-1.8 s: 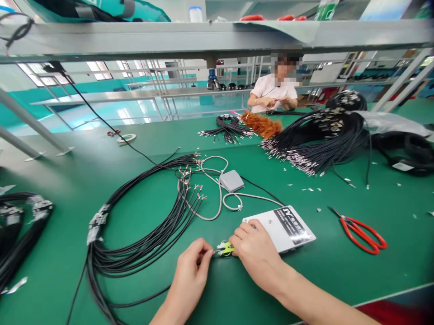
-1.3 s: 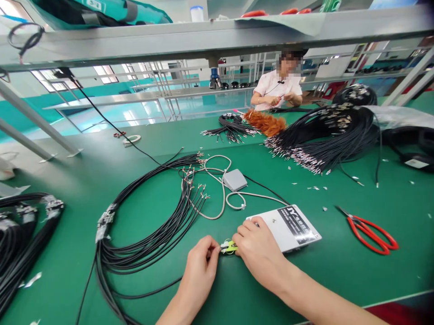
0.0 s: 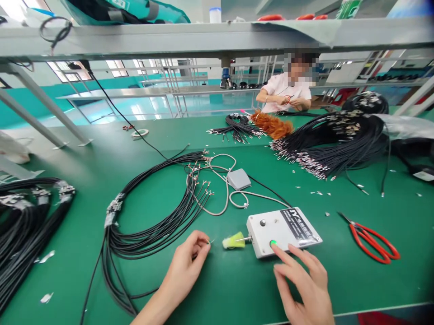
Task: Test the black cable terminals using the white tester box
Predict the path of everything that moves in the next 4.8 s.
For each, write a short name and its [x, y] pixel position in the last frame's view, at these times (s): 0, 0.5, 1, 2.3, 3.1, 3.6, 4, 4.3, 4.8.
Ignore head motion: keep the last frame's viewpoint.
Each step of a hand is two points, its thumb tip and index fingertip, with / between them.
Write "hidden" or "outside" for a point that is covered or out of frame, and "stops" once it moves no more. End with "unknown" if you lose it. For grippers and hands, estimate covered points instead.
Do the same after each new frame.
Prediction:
black cable: [141, 295] [168, 181] hidden hidden hidden hidden hidden hidden hidden
black cable: hidden hidden [139, 301] [157, 292] [157, 290] [159, 281] [159, 283] [157, 278] [161, 276]
left hand: [208, 247]/[209, 246] [176, 195]/[172, 191] [187, 320]/[189, 317] [234, 280]/[237, 297] [225, 284]/[235, 279] [233, 284]/[240, 288] [231, 282]/[233, 295] [236, 278]/[230, 290] [245, 270]/[237, 278]
right hand: [282, 274]/[274, 274] [266, 288]/[258, 287] [264, 288]/[256, 286] [243, 270]/[241, 282] [250, 280]/[246, 282] [242, 278]/[249, 290] [246, 278]/[244, 287] [240, 280]/[237, 290] [239, 280]/[242, 291]

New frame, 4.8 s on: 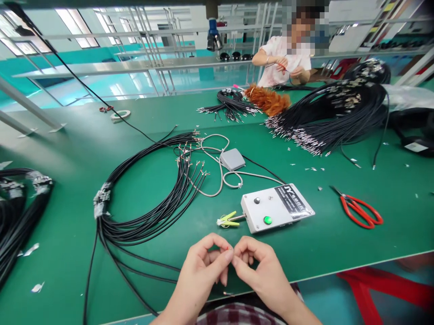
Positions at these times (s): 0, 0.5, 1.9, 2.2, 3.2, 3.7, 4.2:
black cable: [149, 261] [151, 262] [144, 281] [146, 278] [145, 280] [138, 165] hidden
left hand: [237, 248]/[230, 254] [230, 239]/[225, 247] [210, 223]/[208, 232] [213, 221]/[212, 229] [212, 221]/[211, 229] [154, 160]/[158, 164] [216, 286]/[223, 297]
right hand: [232, 256]/[235, 266] [232, 255]/[234, 262] [234, 219]/[235, 223] [234, 219]/[235, 223] [276, 235]/[270, 242] [265, 263]/[256, 266] [259, 262]/[254, 259]

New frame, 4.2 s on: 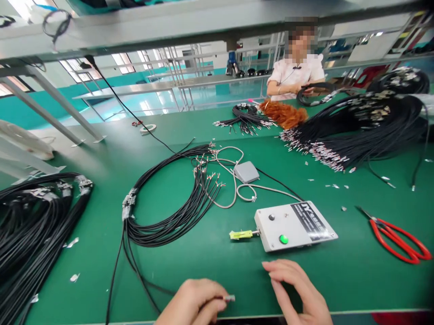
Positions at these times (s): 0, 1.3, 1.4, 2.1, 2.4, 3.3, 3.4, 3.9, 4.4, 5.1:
black cable: [155, 286] [161, 260] [161, 261] [159, 265] [159, 264] [160, 267] [160, 266] [162, 275] [157, 279] [154, 273]
left hand: [228, 303]/[235, 317] [234, 266]/[234, 281] [233, 265]/[232, 282] [230, 270]/[236, 285] [228, 269]/[234, 288] [237, 272]/[236, 280] [232, 264]/[232, 273] [230, 269]/[236, 281] [226, 271]/[229, 285] [225, 234]/[224, 243]
right hand: [274, 284]/[268, 280] [246, 266]/[238, 270] [243, 267]/[237, 271] [242, 262]/[238, 268] [241, 260]/[236, 266] [233, 269]/[238, 284] [233, 268]/[239, 283] [237, 268]/[241, 281] [226, 272]/[237, 279] [248, 235]/[244, 235]

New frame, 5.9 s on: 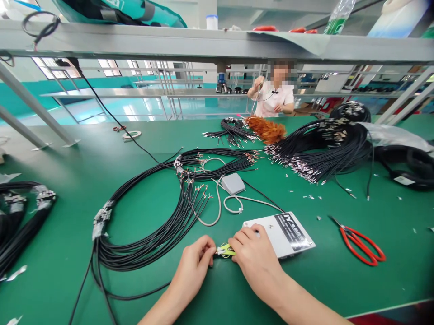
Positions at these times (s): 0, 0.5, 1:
right hand: [235, 250]/[234, 249] [234, 246]/[235, 250] [282, 260]/[277, 259]

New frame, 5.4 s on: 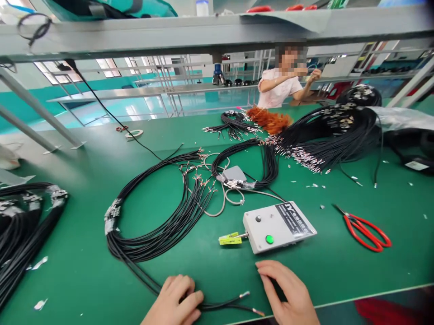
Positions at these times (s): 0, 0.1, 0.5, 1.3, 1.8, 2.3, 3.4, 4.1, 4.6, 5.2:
black cable: [144, 274] [145, 273] [152, 277] [156, 281] [156, 282] [155, 283] [155, 279] [154, 278] [153, 275] [150, 276]
left hand: [198, 303]/[205, 301] [205, 302]/[214, 293] [228, 286]/[229, 295] [230, 279]/[231, 294] [231, 276]/[228, 291] [232, 279]/[229, 293] [229, 272]/[221, 286] [227, 273]/[221, 283] [226, 271]/[219, 283] [220, 268]/[216, 283]
right hand: [268, 276]/[260, 273] [265, 274]/[258, 271] [254, 296]/[244, 293] [252, 266]/[246, 273] [240, 276]/[237, 282] [241, 275]/[238, 278] [228, 269]/[225, 275] [227, 265]/[224, 270] [230, 270]/[229, 266] [231, 263]/[229, 268]

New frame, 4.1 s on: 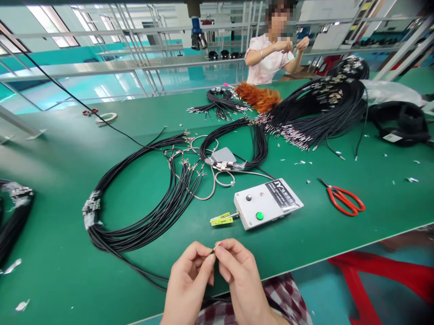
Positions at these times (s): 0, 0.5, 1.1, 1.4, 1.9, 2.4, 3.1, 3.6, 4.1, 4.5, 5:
black cable: [139, 269] [137, 267] [135, 268] [135, 270] [132, 269] [133, 271] [136, 288] [135, 291] [131, 296] [118, 297] [134, 286]
left hand: [218, 254]/[212, 262] [216, 252]/[210, 263] [210, 250]/[207, 263] [211, 251]/[211, 251] [209, 245]/[209, 253] [213, 241]/[215, 240] [213, 244]/[212, 251] [214, 246]/[217, 257] [209, 242]/[210, 253] [204, 227]/[200, 238] [208, 221]/[208, 232]
right hand: [217, 246]/[215, 250] [220, 251]/[220, 246] [221, 244]/[220, 247] [211, 250]/[211, 256] [211, 253]/[211, 261] [215, 249]/[215, 258] [231, 246]/[224, 239] [221, 247]/[222, 252] [225, 233]/[222, 236] [227, 215]/[229, 221] [228, 217]/[229, 222]

